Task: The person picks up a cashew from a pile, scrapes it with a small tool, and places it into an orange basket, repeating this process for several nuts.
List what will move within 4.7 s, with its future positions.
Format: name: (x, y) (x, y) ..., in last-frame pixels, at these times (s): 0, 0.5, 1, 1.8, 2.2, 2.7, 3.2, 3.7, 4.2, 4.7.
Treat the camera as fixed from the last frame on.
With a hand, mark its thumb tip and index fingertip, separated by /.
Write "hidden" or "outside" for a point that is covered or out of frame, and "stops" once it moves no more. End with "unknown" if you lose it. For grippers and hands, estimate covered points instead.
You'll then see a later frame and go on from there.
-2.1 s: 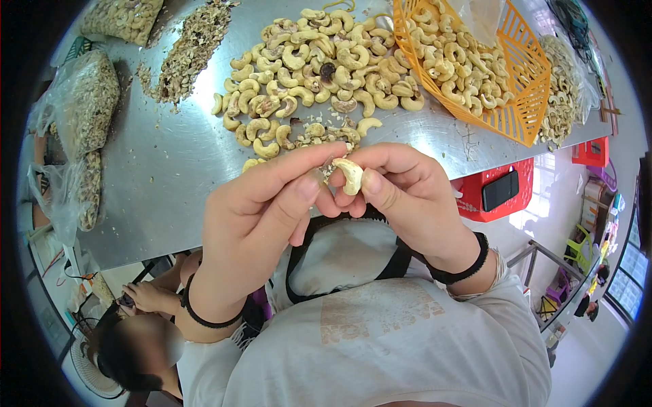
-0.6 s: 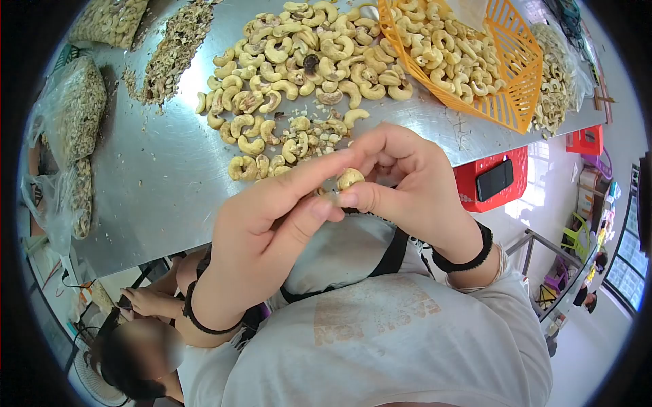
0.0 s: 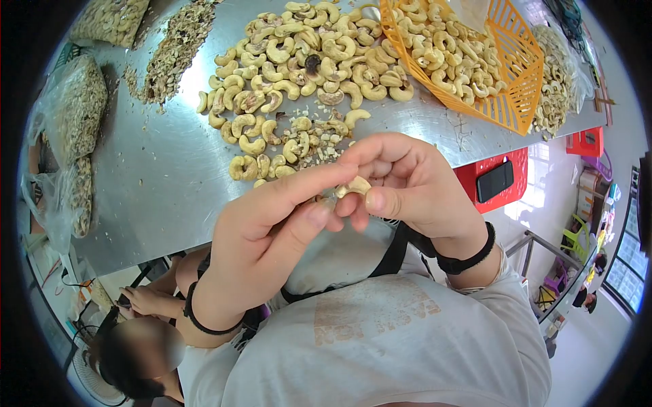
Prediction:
small wooden-handled scraping knife: (324, 198) (327, 201) (328, 183) (287, 180) (289, 185) (233, 179) (230, 186) (221, 189) (223, 178) (289, 182)
pale cashew with small skin specks: (356, 186) (357, 183) (357, 184) (330, 185) (345, 188) hidden hidden hidden hidden hidden
cashew with a dark tip: hidden hidden hidden hidden hidden hidden hidden hidden (301, 127) (306, 160)
left hand: (320, 211)/(338, 168) (331, 210)/(343, 152) (323, 203)/(332, 149) (321, 193)/(317, 168) (319, 201)/(319, 175) (258, 182)/(258, 152) (258, 193)/(260, 165) (247, 191)/(252, 166) (242, 188)/(255, 163) (286, 190)/(288, 131)
right hand: (366, 198)/(341, 170) (354, 221)/(360, 168) (352, 225)/(362, 168) (350, 199)/(348, 186) (358, 201)/(354, 166) (348, 155)/(358, 113) (310, 166)/(292, 139) (304, 158)/(295, 143) (309, 143)/(315, 125) (314, 167)/(303, 150)

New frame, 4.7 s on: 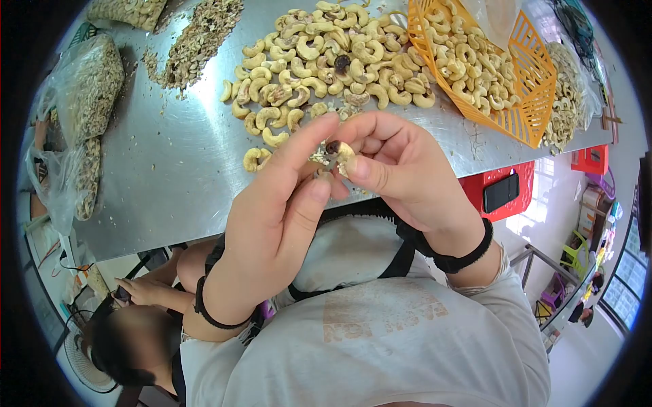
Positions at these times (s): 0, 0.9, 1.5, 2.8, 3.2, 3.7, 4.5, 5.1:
small wooden-handled scraping knife: (322, 175) (309, 150) (322, 172) (324, 176) (324, 180) (327, 178) (331, 177) (322, 160)
left hand: (318, 183)/(324, 125) (301, 162)/(316, 126) (318, 181)/(320, 123) (319, 188)/(321, 124) (326, 198)/(328, 130) (322, 191)/(333, 138) (327, 187)/(334, 131) (320, 177)/(333, 136)
right hand: (351, 161)/(337, 145) (331, 174)/(341, 142) (345, 171)/(351, 142) (353, 174)/(363, 148) (356, 180)/(364, 153) (357, 178)/(367, 164) (372, 163)/(380, 144) (366, 160)/(364, 144)

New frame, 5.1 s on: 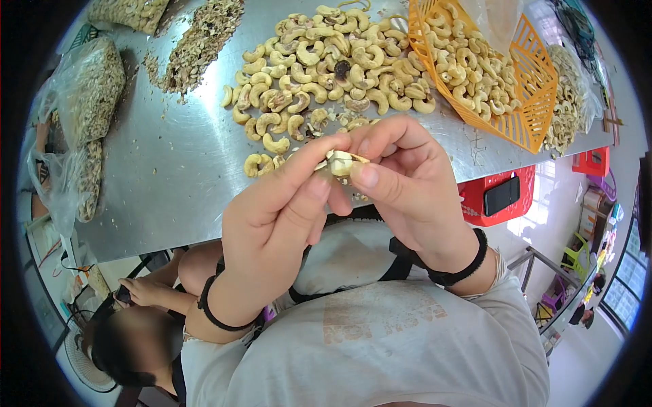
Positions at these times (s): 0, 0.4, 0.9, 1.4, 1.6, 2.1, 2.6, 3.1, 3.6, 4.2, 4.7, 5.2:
small wooden-handled scraping knife: (321, 168) (313, 172) (328, 192) (321, 180) (308, 173) (301, 174) (316, 176) (292, 155) (285, 153) (345, 139) (431, 158) (317, 136)
cashew with a dark tip: (344, 163) (348, 166) (348, 174) (346, 176) (354, 166) (494, 109) (592, 126) hidden hidden hidden hidden hidden
left hand: (319, 186)/(332, 144) (311, 186)/(323, 133) (321, 208)/(333, 141) (315, 198)/(333, 148) (307, 185)/(319, 139) (299, 182)/(315, 142) (311, 180)/(323, 140) (289, 162)/(298, 125) (295, 161)/(300, 130) (352, 150)/(352, 135) (439, 165)/(459, 144) (327, 150)/(327, 128)
right hand: (364, 169)/(362, 153) (368, 176)/(371, 155) (359, 185)/(366, 171) (358, 192)/(366, 168) (377, 173)/(377, 147) (509, 110)/(509, 95) (599, 132)/(598, 127) (579, 141)/(578, 130) (481, 169)/(484, 150) (424, 181)/(410, 159) (605, 151)/(601, 141) (542, 151)/(549, 133)

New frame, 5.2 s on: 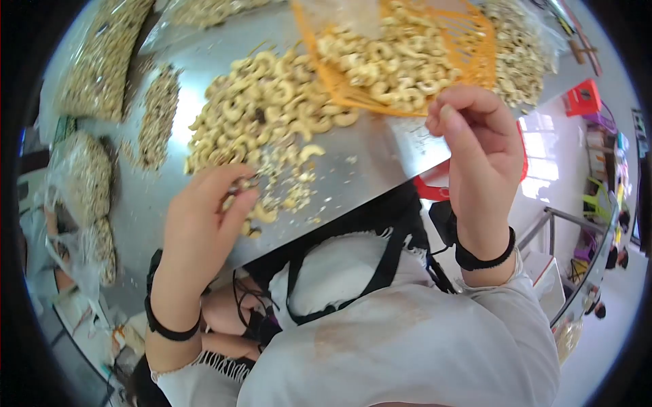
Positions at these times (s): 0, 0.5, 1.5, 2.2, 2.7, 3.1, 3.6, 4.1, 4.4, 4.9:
small wooden-handled scraping knife: (238, 187) (250, 205) (278, 245) (303, 235) (284, 221) (288, 217) (282, 221) (274, 226) (270, 228) (263, 232)
plump curved cashew: (265, 214) (273, 210) hidden (319, 219) (304, 208) (310, 204) (307, 213) hidden hidden hidden
left hand: (249, 196)/(246, 178) (270, 221)/(262, 200) (297, 236)/(287, 212) (295, 246)/(297, 195) (280, 234)/(285, 186) (280, 229)/(289, 185) (281, 230)/(288, 185) (230, 208)/(233, 179) (252, 192)/(243, 173) (281, 233)/(271, 212)
right hand: (445, 123)/(450, 98) (314, 237)/(314, 226) (340, 239)/(314, 227) (331, 244)/(315, 200) (326, 205)/(294, 204) (319, 211)/(297, 202) (316, 221)/(293, 218) (450, 54)/(451, 22) (330, 166)/(320, 141) (284, 214)/(268, 212)

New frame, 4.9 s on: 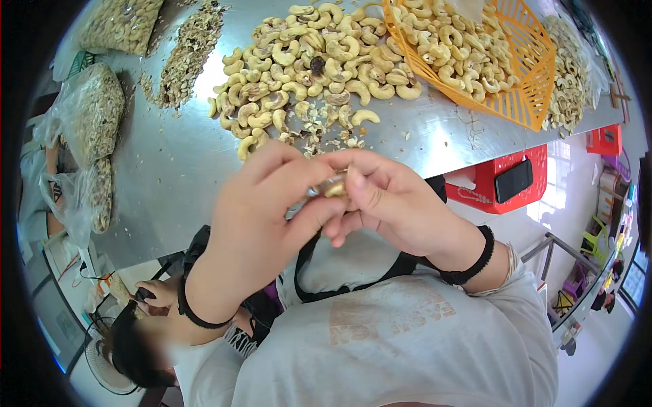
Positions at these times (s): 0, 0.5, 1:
small wooden-handled scraping knife: (309, 194) (266, 179) (242, 155)
split cashew piece: (335, 189) (577, 102) hidden
left hand: (329, 199)/(325, 172) (306, 187)/(307, 159) (269, 157)/(267, 135)
right hand: (346, 176)/(317, 171) (589, 100)/(576, 88) (593, 81)/(593, 74)

